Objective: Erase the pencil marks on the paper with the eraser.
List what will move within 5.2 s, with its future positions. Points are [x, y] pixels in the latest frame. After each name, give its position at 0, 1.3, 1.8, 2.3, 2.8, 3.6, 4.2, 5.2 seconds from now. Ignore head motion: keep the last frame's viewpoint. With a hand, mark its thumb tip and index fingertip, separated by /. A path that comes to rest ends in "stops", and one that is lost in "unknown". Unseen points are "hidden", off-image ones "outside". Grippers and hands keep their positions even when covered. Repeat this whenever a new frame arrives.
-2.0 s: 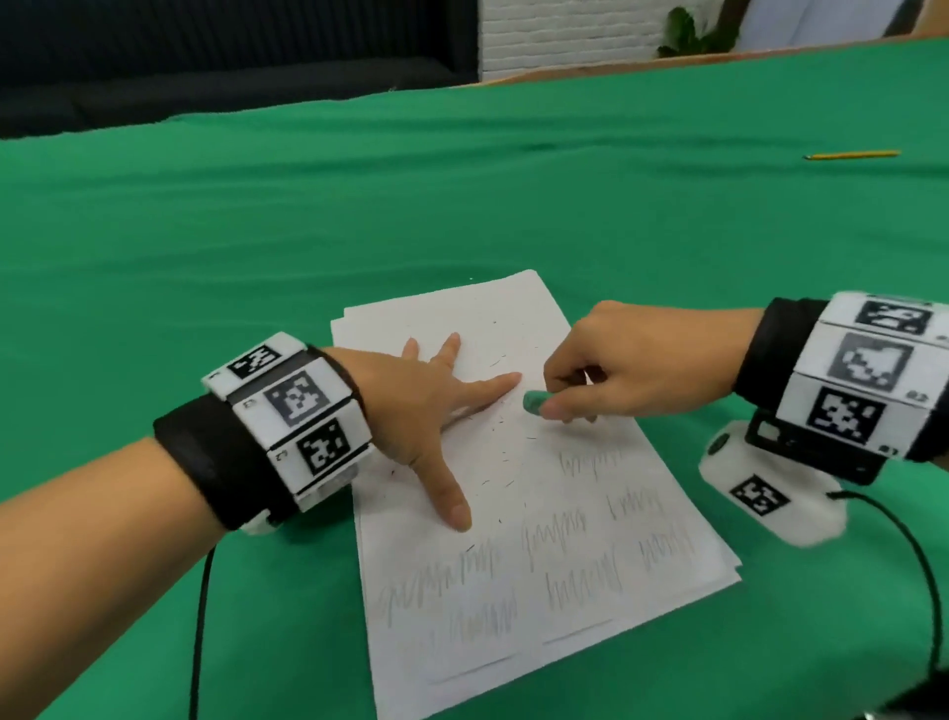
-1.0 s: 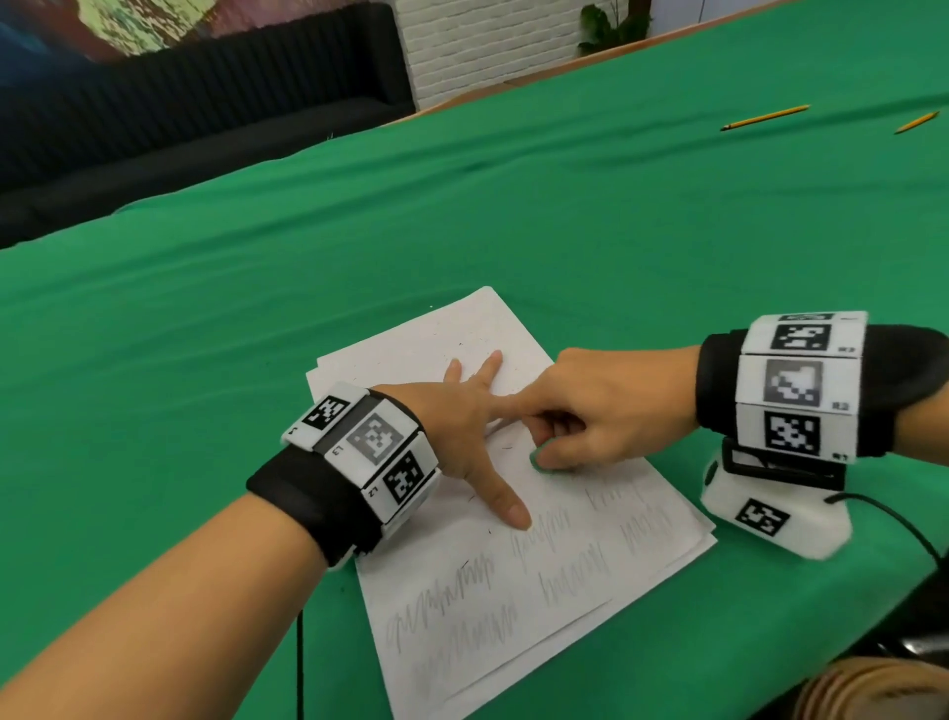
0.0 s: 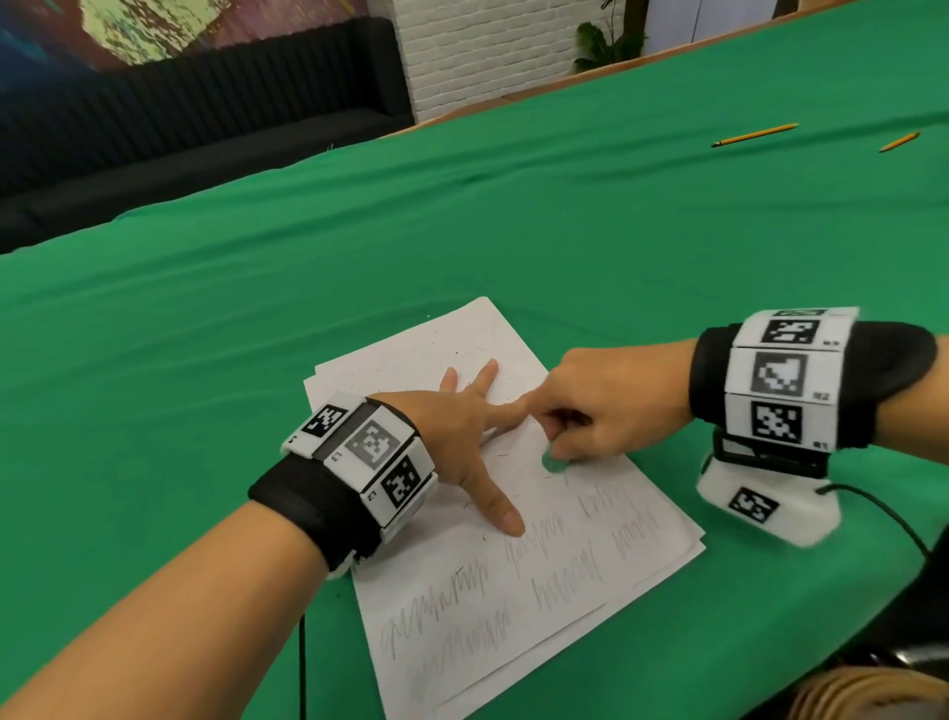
small green eraser: [553, 460] [572, 440] [573, 432] [558, 430] [576, 465] [595, 435] [560, 427] [546, 410]
right hand: [541, 456]/[565, 440] [559, 437]/[589, 425] [559, 430]/[587, 416] [546, 422]/[573, 407] [560, 463]/[586, 441] [573, 431]/[600, 413] [548, 414]/[593, 403] [530, 387]/[572, 394]

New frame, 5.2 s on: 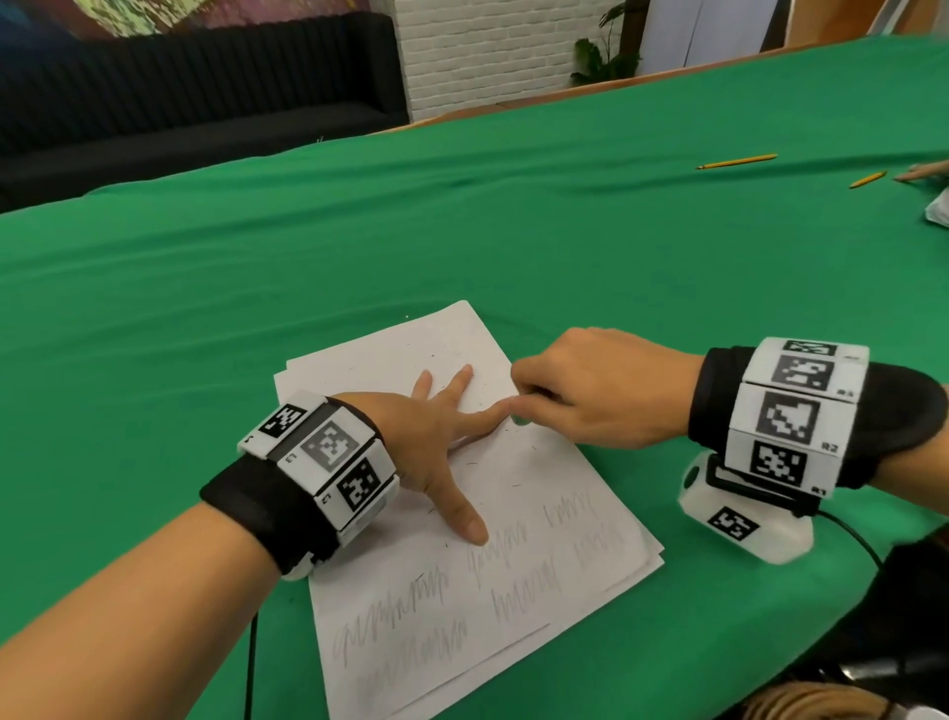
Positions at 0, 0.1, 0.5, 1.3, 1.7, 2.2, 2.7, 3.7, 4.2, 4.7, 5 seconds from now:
small green eraser: [520, 419] [523, 428] [537, 427] [458, 386] [364, 547] [305, 654] [339, 623] [300, 664] [320, 668] [333, 676] [340, 645]
left hand: [476, 545]/[510, 404] [476, 546]/[511, 403] [477, 544]/[515, 400] [428, 518]/[427, 408] [337, 710]/[358, 528] [346, 707]/[323, 587] outside/[359, 518] outside/[361, 541] unknown
right hand: [505, 394]/[547, 403] [508, 411]/[552, 423] [523, 414]/[579, 417] [445, 393]/[410, 393] [347, 562]/[338, 563] [301, 665]/[288, 667] [321, 624]/[326, 623] [304, 655]/[318, 666] [315, 661]/[339, 657] [328, 670]/[360, 651] [336, 644]/[366, 631]

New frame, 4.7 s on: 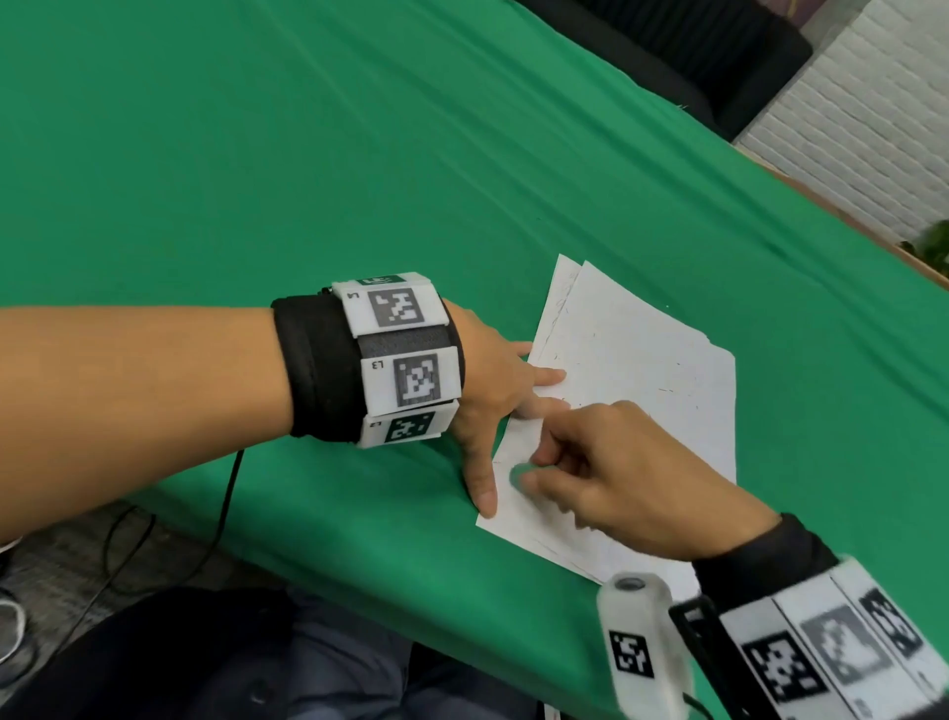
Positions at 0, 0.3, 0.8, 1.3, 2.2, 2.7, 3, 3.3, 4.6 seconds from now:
small green eraser: [522, 474] [537, 462] [538, 488] [546, 491] [527, 459] [605, 442] [629, 500] [618, 528] [549, 481]
left hand: [492, 517]/[571, 409] [493, 513]/[573, 407] [495, 510]/[574, 404] [494, 510]/[572, 404] [493, 510]/[563, 406] [494, 509]/[579, 405] [495, 508]/[572, 405] [521, 513]/[572, 409] [503, 516]/[578, 401]
right hand: [521, 467]/[552, 479] [532, 459]/[566, 473] [536, 482]/[570, 495] [545, 485]/[579, 499] [524, 461]/[552, 469] [590, 443]/[610, 446] [613, 498]/[635, 499] [603, 527]/[621, 527] [545, 471]/[574, 484]

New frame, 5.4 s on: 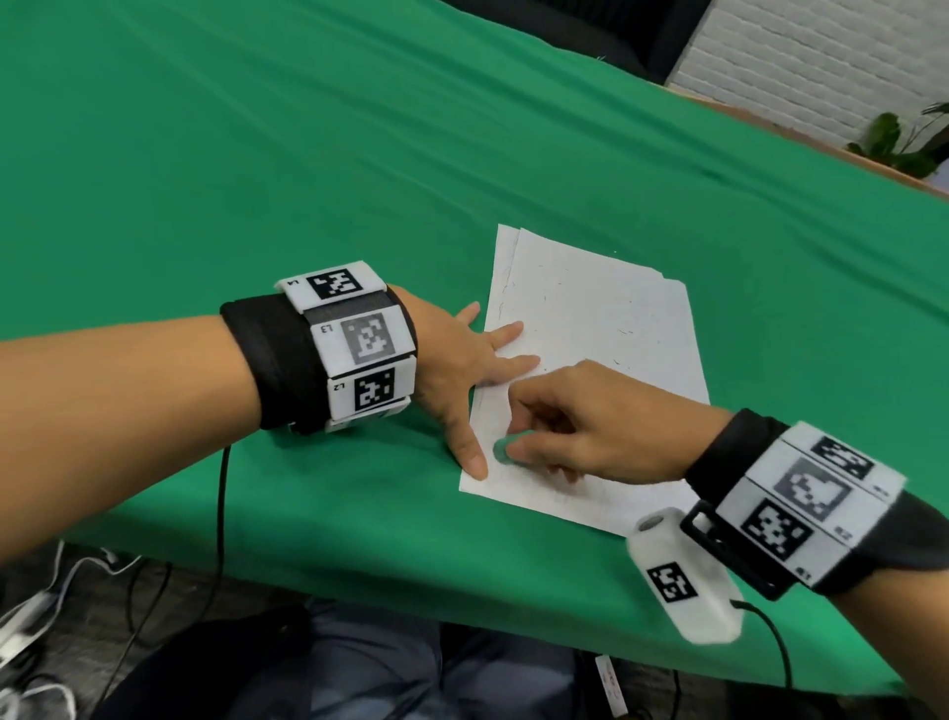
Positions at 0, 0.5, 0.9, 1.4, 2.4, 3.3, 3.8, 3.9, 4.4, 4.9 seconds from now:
small green eraser: [507, 447] [513, 459] [569, 415] [567, 427] [560, 423] [562, 453] [577, 451] [578, 448] [575, 446] [677, 330]
left hand: [483, 475]/[537, 358] [479, 476]/[534, 355] [483, 477]/[536, 352] [509, 468]/[591, 366] [510, 469]/[585, 380] [506, 471]/[584, 363] [505, 469]/[582, 357] [504, 469]/[584, 357] [503, 469]/[582, 358] [667, 335]/[646, 342]
right hand: [501, 440]/[525, 446] [506, 456]/[543, 456] [557, 413]/[586, 420] [553, 429]/[567, 419] [547, 431]/[553, 426] [552, 454]/[568, 457] [564, 455]/[582, 460] [567, 454]/[584, 459] [564, 449]/[583, 452] [665, 302]/[681, 307]

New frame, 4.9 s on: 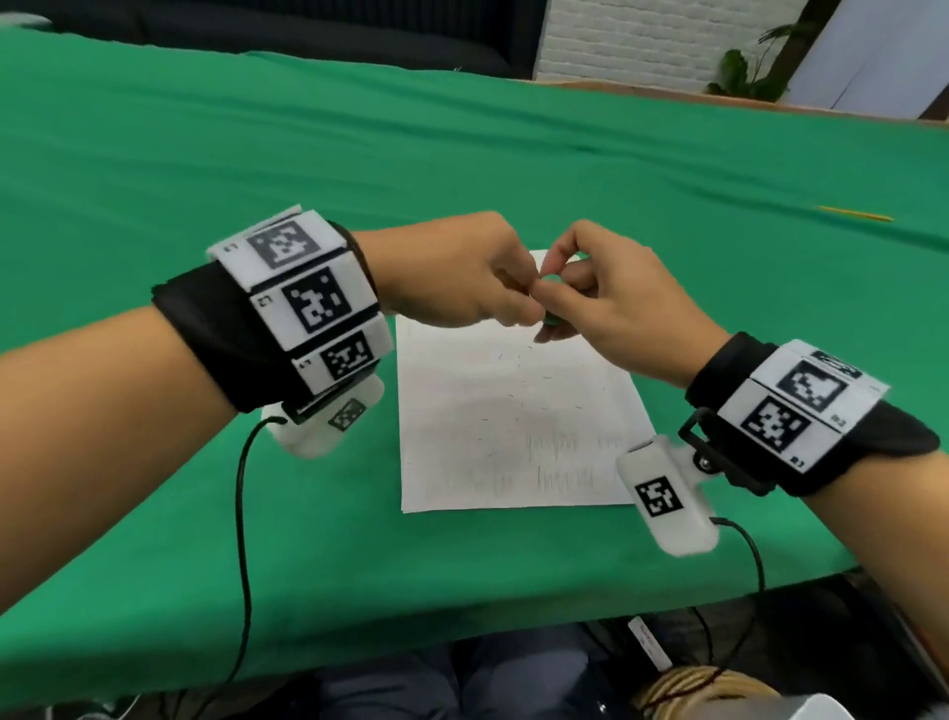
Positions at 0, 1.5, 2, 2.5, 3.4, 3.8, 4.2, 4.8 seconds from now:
small green eraser: [552, 301] [492, 428] [488, 415] [489, 418] [412, 441] [511, 404] [524, 420] [522, 434]
left hand: [541, 309]/[530, 320] [510, 424]/[496, 417] [507, 413]/[493, 405] [506, 415]/[490, 412] [430, 437]/[415, 424] [532, 398]/[511, 394] [547, 418]/[524, 408] [541, 432]/[520, 422]
right hand: [535, 280]/[550, 281] [520, 502]/[496, 370] [522, 512]/[503, 365] [519, 515]/[500, 366] [521, 510]/[499, 363] [564, 484]/[543, 342] [571, 492]/[543, 347] [570, 492]/[546, 348]

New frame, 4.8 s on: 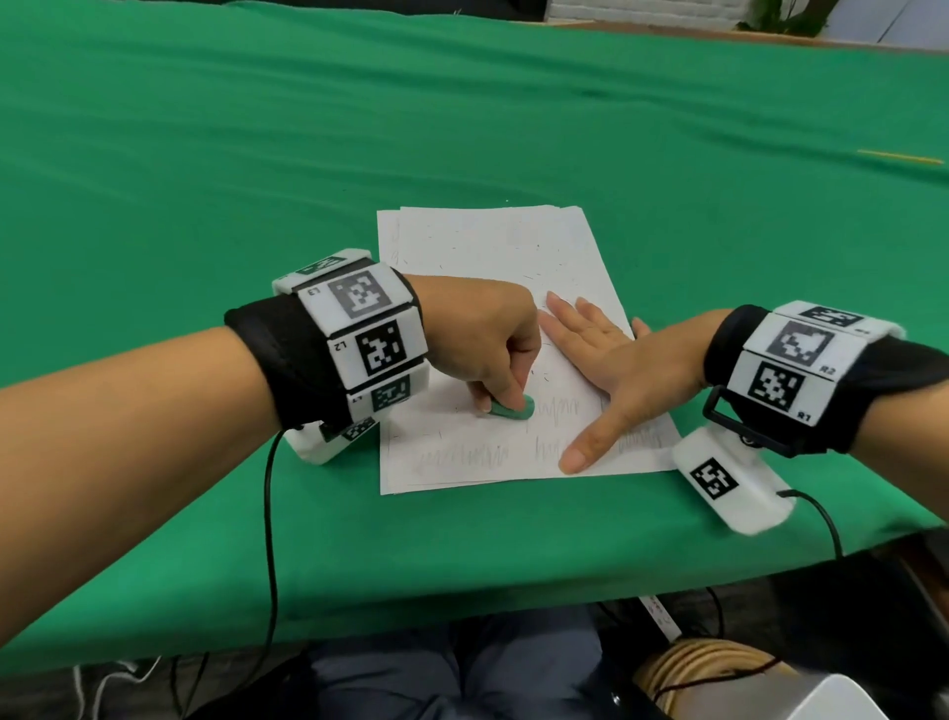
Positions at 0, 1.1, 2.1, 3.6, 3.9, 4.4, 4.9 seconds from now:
small green eraser: [513, 407] [514, 431] [527, 390] [553, 418] [555, 401] [571, 408] [566, 387]
left hand: [535, 404]/[511, 394] [539, 422]/[513, 408] [550, 388]/[527, 378] [572, 408]/[550, 397] [575, 392]/[555, 383] [585, 398]/[567, 390] [586, 380]/[567, 371]
right hand: [565, 470]/[543, 312] [569, 474]/[545, 314] [569, 473]/[544, 315] [567, 471]/[539, 331] [567, 467]/[537, 345] [564, 465]/[529, 368] [564, 465]/[531, 358]

